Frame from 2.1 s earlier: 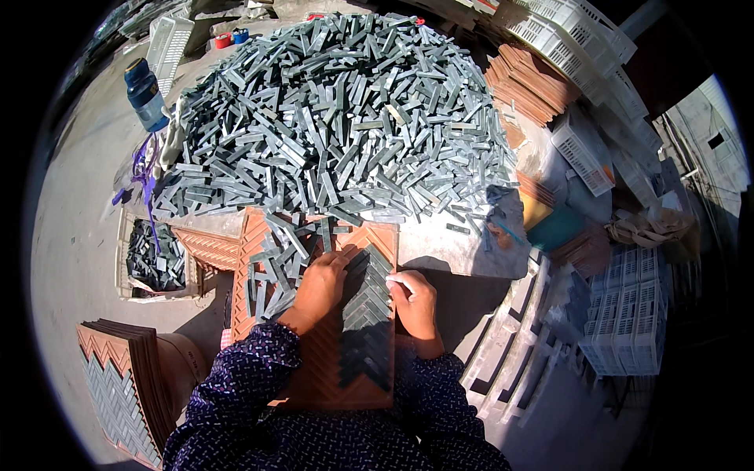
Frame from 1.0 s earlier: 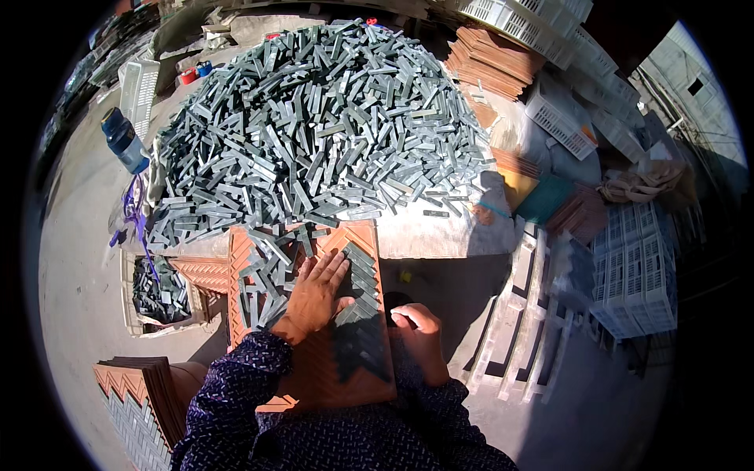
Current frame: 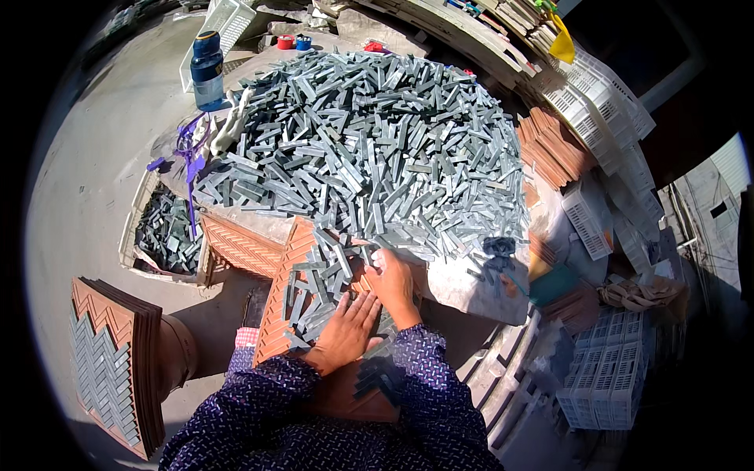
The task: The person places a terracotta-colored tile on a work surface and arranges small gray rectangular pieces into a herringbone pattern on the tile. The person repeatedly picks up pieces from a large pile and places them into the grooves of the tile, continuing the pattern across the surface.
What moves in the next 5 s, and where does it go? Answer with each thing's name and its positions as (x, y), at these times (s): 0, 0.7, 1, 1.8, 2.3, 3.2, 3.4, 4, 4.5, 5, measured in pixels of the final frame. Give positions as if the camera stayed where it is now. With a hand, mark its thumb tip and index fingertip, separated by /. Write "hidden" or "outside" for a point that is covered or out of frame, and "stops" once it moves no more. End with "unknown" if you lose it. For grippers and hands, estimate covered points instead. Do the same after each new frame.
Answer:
gray stone strip: hidden hidden hidden hidden (350, 317) (337, 367) (344, 377) (336, 377) (340, 380) (355, 386)
gray stone strip: hidden hidden hidden hidden (295, 322) (310, 360) (311, 362) (313, 370) (323, 378) (330, 376)
left hand: (384, 340)/(378, 301) (380, 339)/(376, 303) (385, 339)/(380, 304) (336, 345)/(344, 317) (296, 348)/(297, 334) (296, 371)/(299, 359) (300, 373)/(302, 358) (302, 378)/(304, 368) (314, 387)/(316, 377) (325, 366)/(330, 356)
right hand: (371, 268)/(380, 259) (396, 280)/(389, 276) (404, 285)/(399, 275) (442, 360)/(442, 354) (356, 327)/(361, 316) (340, 370)/(339, 359) (342, 373)/(344, 362) (333, 384)/(335, 370) (338, 379)/(338, 365) (374, 371)/(376, 362)

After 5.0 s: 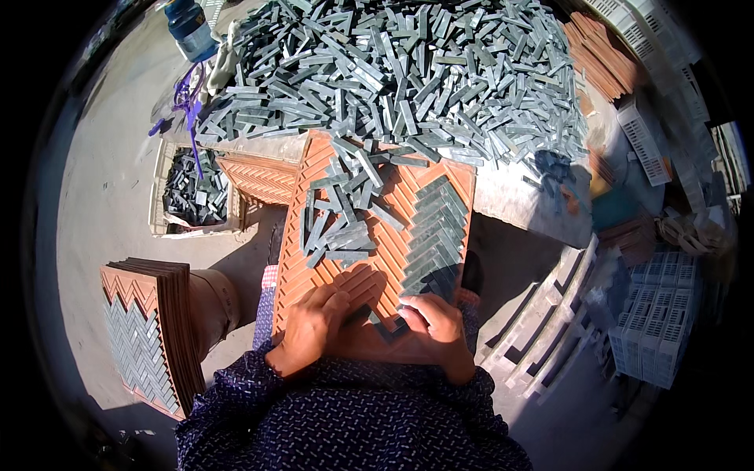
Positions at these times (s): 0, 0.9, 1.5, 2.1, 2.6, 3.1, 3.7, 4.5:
gray stone strip: hidden (370, 287) (372, 305) stops
gray stone strip: hidden (363, 254) (350, 251) (350, 271) (351, 309) (362, 306) (352, 310) (352, 311)
left hand: (341, 307)/(345, 294) (342, 291)/(351, 279) (335, 272)/(338, 251) (331, 285)/(335, 269) (335, 322)/(338, 306) (347, 310)/(350, 300) (334, 324)/(335, 317) (336, 317)/(338, 309)
right hand: (404, 310)/(405, 298) (384, 301)/(384, 284) (377, 317)/(380, 300) (378, 314)/(375, 291) (391, 316)/(389, 293) (382, 319)/(383, 306) (373, 334)/(381, 325) (380, 324)/(384, 321)

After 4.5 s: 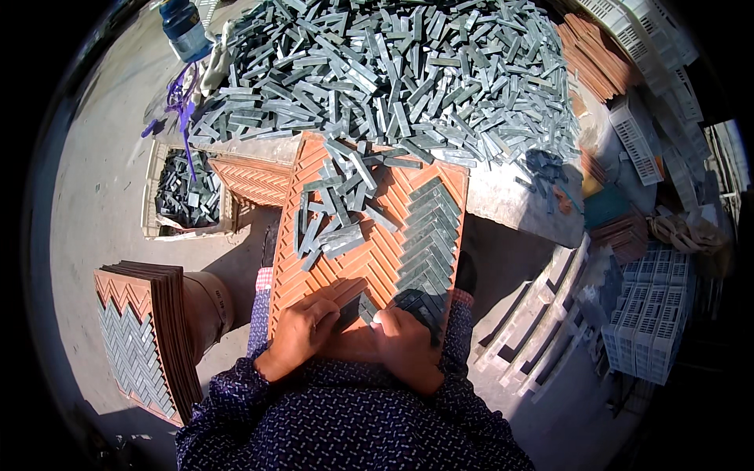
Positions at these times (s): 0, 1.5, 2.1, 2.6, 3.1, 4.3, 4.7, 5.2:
gray stone strip: hidden (365, 287) (368, 300) (375, 306) (375, 306) hidden hidden hidden
gray stone strip: (344, 246) (344, 246) (344, 246) (344, 246) (344, 246) (327, 258) (324, 256) (358, 269)
left hand: (332, 319)/(334, 311) (322, 302)/(322, 292) (323, 306)/(324, 297) (329, 311)/(332, 300) (333, 306)/(339, 296) (302, 320)/(301, 315) (301, 289)/(300, 283) (312, 275)/(312, 259)
right hand: (376, 325)/(380, 321) (372, 296)/(364, 275) (374, 297)/(367, 283) (384, 297)/(381, 286) (382, 299)/(381, 287) (333, 264)/(329, 249) (325, 261)/(318, 249) (354, 265)/(350, 249)

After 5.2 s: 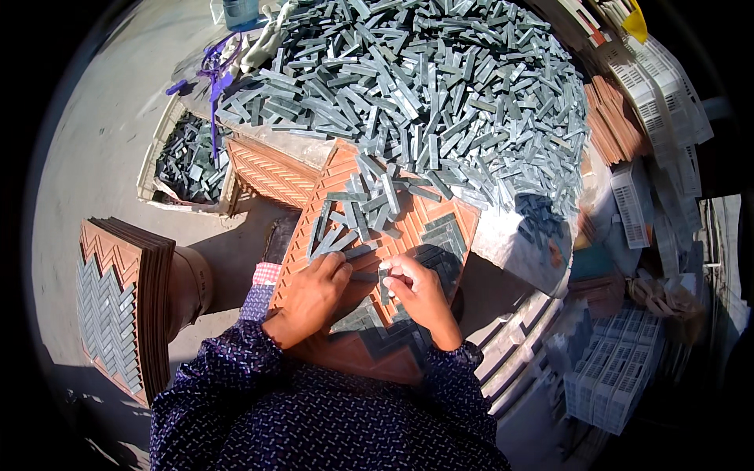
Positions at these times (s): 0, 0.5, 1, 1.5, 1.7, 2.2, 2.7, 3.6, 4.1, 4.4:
gray stone strip: (384, 284) (387, 308) (396, 314) (396, 314) (396, 314) hidden hidden hidden hidden hidden
gray stone strip: (364, 277) (355, 297) (370, 299) (374, 300) (376, 298) (368, 299) hidden hidden hidden hidden
gray stone strip: (358, 251) (358, 251) (358, 251) (358, 251) (358, 251) (358, 251) (358, 251) (364, 280) (369, 280) (373, 275)
gray stone strip: hidden (393, 230) (393, 230) (393, 230) (393, 230) (393, 230) (393, 230) (393, 230) (389, 230) (395, 264)
left hand: (343, 283)/(348, 268) (340, 306)/(342, 293) (350, 310)/(353, 299) (351, 308)/(360, 293) (359, 302)/(368, 289) (354, 295)/(360, 288) (341, 283)/(351, 264) (346, 291)/(355, 277) (355, 292)/(361, 279) (358, 288)/(363, 281)
right hand: (386, 281)/(385, 265) (393, 301)/(389, 289) (412, 316)/(413, 305) (418, 318)/(419, 307) (414, 317)/(414, 307) (391, 318)/(391, 313) (378, 254)/(378, 241) (382, 269)/(380, 263) (398, 241)/(402, 226) (406, 278)/(410, 259)

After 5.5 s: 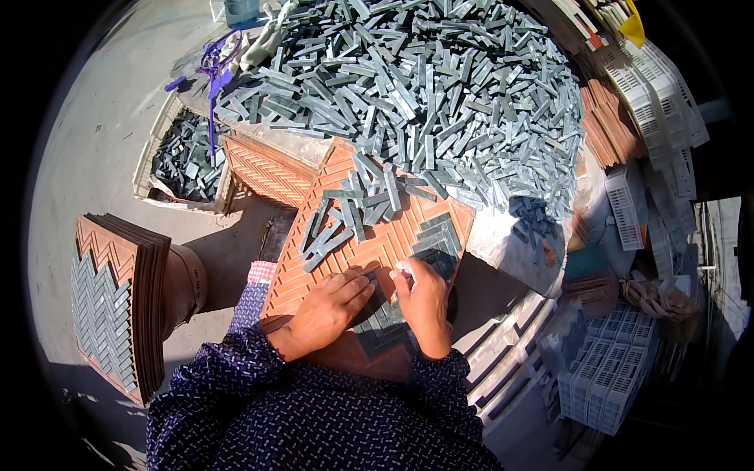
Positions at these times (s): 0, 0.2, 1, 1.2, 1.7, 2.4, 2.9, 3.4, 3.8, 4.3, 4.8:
gray stone strip: (402, 270) (401, 248) (386, 285) (386, 285) hidden hidden hidden hidden hidden hidden hidden
gray stone strip: hidden hidden hidden hidden hidden (404, 223) (392, 224) (365, 262) (368, 264) hidden hidden
gray stone strip: hidden hidden hidden hidden hidden (383, 211) (383, 211) (383, 211) (383, 211) (383, 213) (372, 260)
left hand: (356, 305)/(369, 286) (362, 320)/(376, 298) (354, 314)/(367, 282) (356, 314)/(369, 283) (366, 290)/(376, 263) (350, 255)/(359, 239) (337, 284)/(341, 272) (338, 295)/(341, 283) (334, 286)/(338, 271) (334, 287)/(342, 271) (333, 283)/(342, 266)
right hand: (394, 274)/(402, 269) (393, 252)/(403, 243) (386, 296)/(394, 284) (391, 295)/(396, 286) (390, 221)/(401, 206) (398, 258)/(395, 237) (392, 243)/(398, 227) (375, 265)/(372, 250) (374, 262)/(376, 254) (366, 229)/(384, 215) (388, 263)/(385, 250)

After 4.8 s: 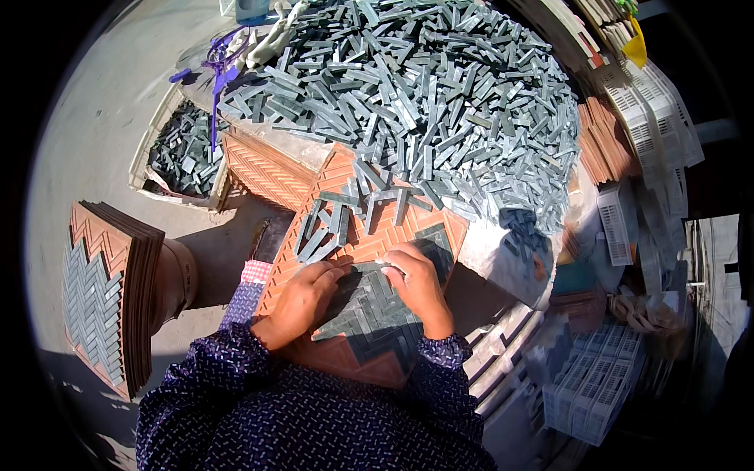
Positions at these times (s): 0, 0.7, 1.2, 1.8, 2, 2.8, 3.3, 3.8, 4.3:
gray stone strip: (370, 214) (371, 213) (387, 265) (392, 258) (385, 259) hidden hidden hidden hidden
gray stone strip: (399, 207) (399, 207) (399, 207) (399, 207) (399, 207) (398, 207) (391, 242) (389, 245) (381, 269)
left hand: (335, 287)/(344, 271) (339, 276)/(347, 265) (337, 280)/(343, 272) (341, 281)/(347, 273) (342, 281)/(346, 273) (338, 280)/(344, 272) (339, 279)/(347, 269) (340, 280)/(346, 271) (359, 292)/(360, 265)
right hand: (388, 269)/(386, 257) (374, 226)/(384, 213) (393, 266)/(395, 256) (397, 265)/(402, 254) (386, 267)/(393, 252) (398, 226)/(407, 214) (389, 252)/(399, 239) (392, 253)/(389, 232) (377, 256)/(385, 247)

